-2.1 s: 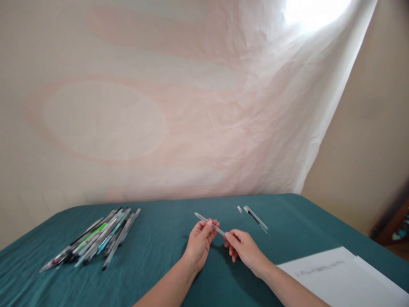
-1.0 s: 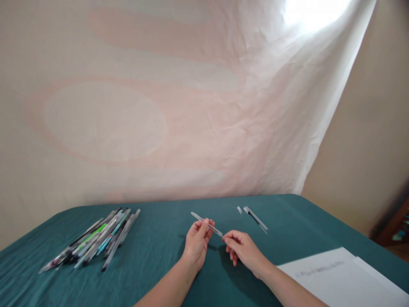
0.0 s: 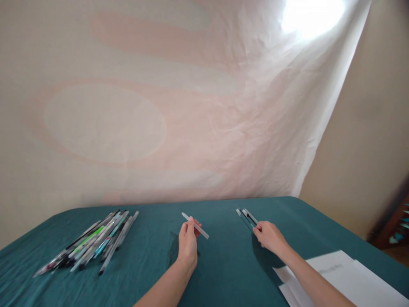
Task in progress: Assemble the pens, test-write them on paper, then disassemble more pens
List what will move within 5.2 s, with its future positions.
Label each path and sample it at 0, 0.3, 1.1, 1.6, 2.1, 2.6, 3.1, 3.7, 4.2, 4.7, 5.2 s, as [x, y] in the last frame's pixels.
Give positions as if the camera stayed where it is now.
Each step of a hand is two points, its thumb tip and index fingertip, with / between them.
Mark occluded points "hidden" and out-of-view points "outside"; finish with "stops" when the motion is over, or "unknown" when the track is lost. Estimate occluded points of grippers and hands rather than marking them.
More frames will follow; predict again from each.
clear pen barrel: [195, 225] [197, 227] [201, 228] [211, 236] [211, 236] [211, 236] [215, 235] [252, 217] [250, 222] [249, 221] [251, 225]
left hand: [192, 218]/[197, 224] [195, 219]/[199, 224] [200, 220]/[204, 227] [210, 225]/[213, 232] [210, 225]/[214, 232] [210, 225]/[214, 232] [213, 226]/[218, 229] [214, 227]/[215, 226] [215, 228]/[215, 228] [212, 225]/[216, 231] [194, 221]/[193, 226]
right hand: [255, 229]/[257, 236] [254, 229]/[257, 237] [251, 229]/[257, 233] [244, 218]/[242, 220] [242, 214]/[239, 214] [242, 215]/[241, 215] [221, 240]/[222, 247] [254, 221]/[257, 230] [253, 225]/[256, 232] [252, 223]/[253, 228] [230, 246]/[230, 250]

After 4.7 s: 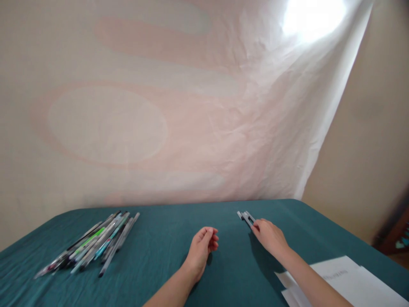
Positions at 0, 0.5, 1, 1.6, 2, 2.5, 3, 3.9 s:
white pen: hidden hidden hidden hidden [170, 236] [212, 265] [214, 270] [213, 275]
clear pen cap: hidden hidden hidden hidden [185, 216] [225, 238] [228, 242] hidden
left hand: [213, 228]/[216, 233] [194, 223]/[193, 228] unknown
right hand: [253, 226]/[255, 231] [231, 249]/[231, 253] [232, 249]/[232, 253] [232, 249]/[232, 253] [232, 247]/[232, 251] [234, 232]/[228, 246] [230, 234]/[227, 245] [230, 212]/[236, 215]

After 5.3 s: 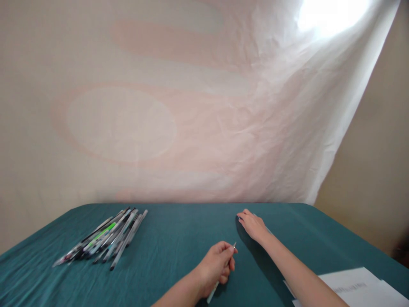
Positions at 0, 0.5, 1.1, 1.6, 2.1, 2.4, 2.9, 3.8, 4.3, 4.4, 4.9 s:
white pen: [222, 273] [220, 269] [223, 250] [225, 251] [225, 250] [226, 249] stops
left hand: [235, 245]/[235, 252] [227, 241]/[229, 243] [215, 229]/[217, 226] [214, 228]/[216, 225] [213, 228]/[215, 225] [213, 228]/[215, 225] [213, 228]/[214, 224] stops
right hand: [241, 220]/[237, 217] [236, 226]/[236, 228] [225, 247]/[223, 263] [225, 251]/[225, 265] [227, 247]/[224, 259] [226, 247]/[225, 257] [228, 247]/[225, 259] [226, 252]/[231, 262] [230, 243]/[226, 262] [230, 245]/[228, 265] [227, 252]/[233, 259]

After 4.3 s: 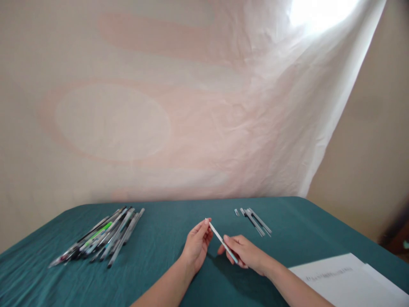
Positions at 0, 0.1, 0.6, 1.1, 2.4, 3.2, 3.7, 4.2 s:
white pen: [222, 241] [222, 241] [223, 241] [225, 242] [245, 222] [244, 219] [242, 224] [242, 224]
thin black ink refill: hidden hidden hidden [209, 220] [201, 228] [216, 245] [214, 243] [215, 239]
left hand: [208, 222]/[210, 220] [208, 222]/[209, 220] [207, 223]/[208, 221] [206, 221]/[206, 222] [191, 215]/[191, 219] [208, 221]/[208, 227] [208, 222]/[209, 229] [205, 221]/[207, 225]
right hand: [225, 236]/[221, 255] [225, 238]/[224, 257] [222, 245]/[229, 252] [222, 245]/[228, 253] [246, 230]/[251, 235] [243, 226]/[243, 227] [221, 258]/[220, 261] [221, 251]/[221, 257]

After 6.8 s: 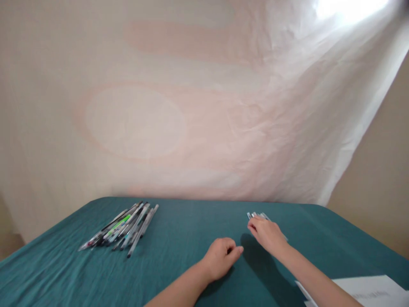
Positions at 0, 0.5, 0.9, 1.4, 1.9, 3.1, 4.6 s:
left hand: [242, 248]/[234, 261] [208, 228]/[207, 231] [156, 218]/[157, 218] [144, 217]/[143, 215] [143, 223]/[144, 220] [244, 244]/[248, 257] [240, 239]/[248, 258]
right hand: [252, 226]/[252, 230] [236, 250]/[242, 260] [236, 252]/[242, 262] [236, 253]/[243, 263] [236, 253]/[243, 263] [241, 234]/[237, 246] [241, 211]/[243, 213]

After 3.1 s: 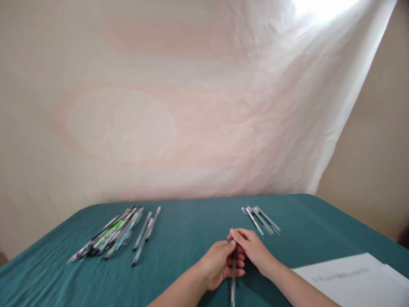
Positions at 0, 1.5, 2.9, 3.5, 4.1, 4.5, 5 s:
right hand: [233, 230]/[230, 242] [235, 207]/[236, 209] [242, 213]/[235, 209] [246, 210]/[236, 205] [245, 214]/[241, 214] [245, 215]/[241, 216] [248, 217]/[243, 212]

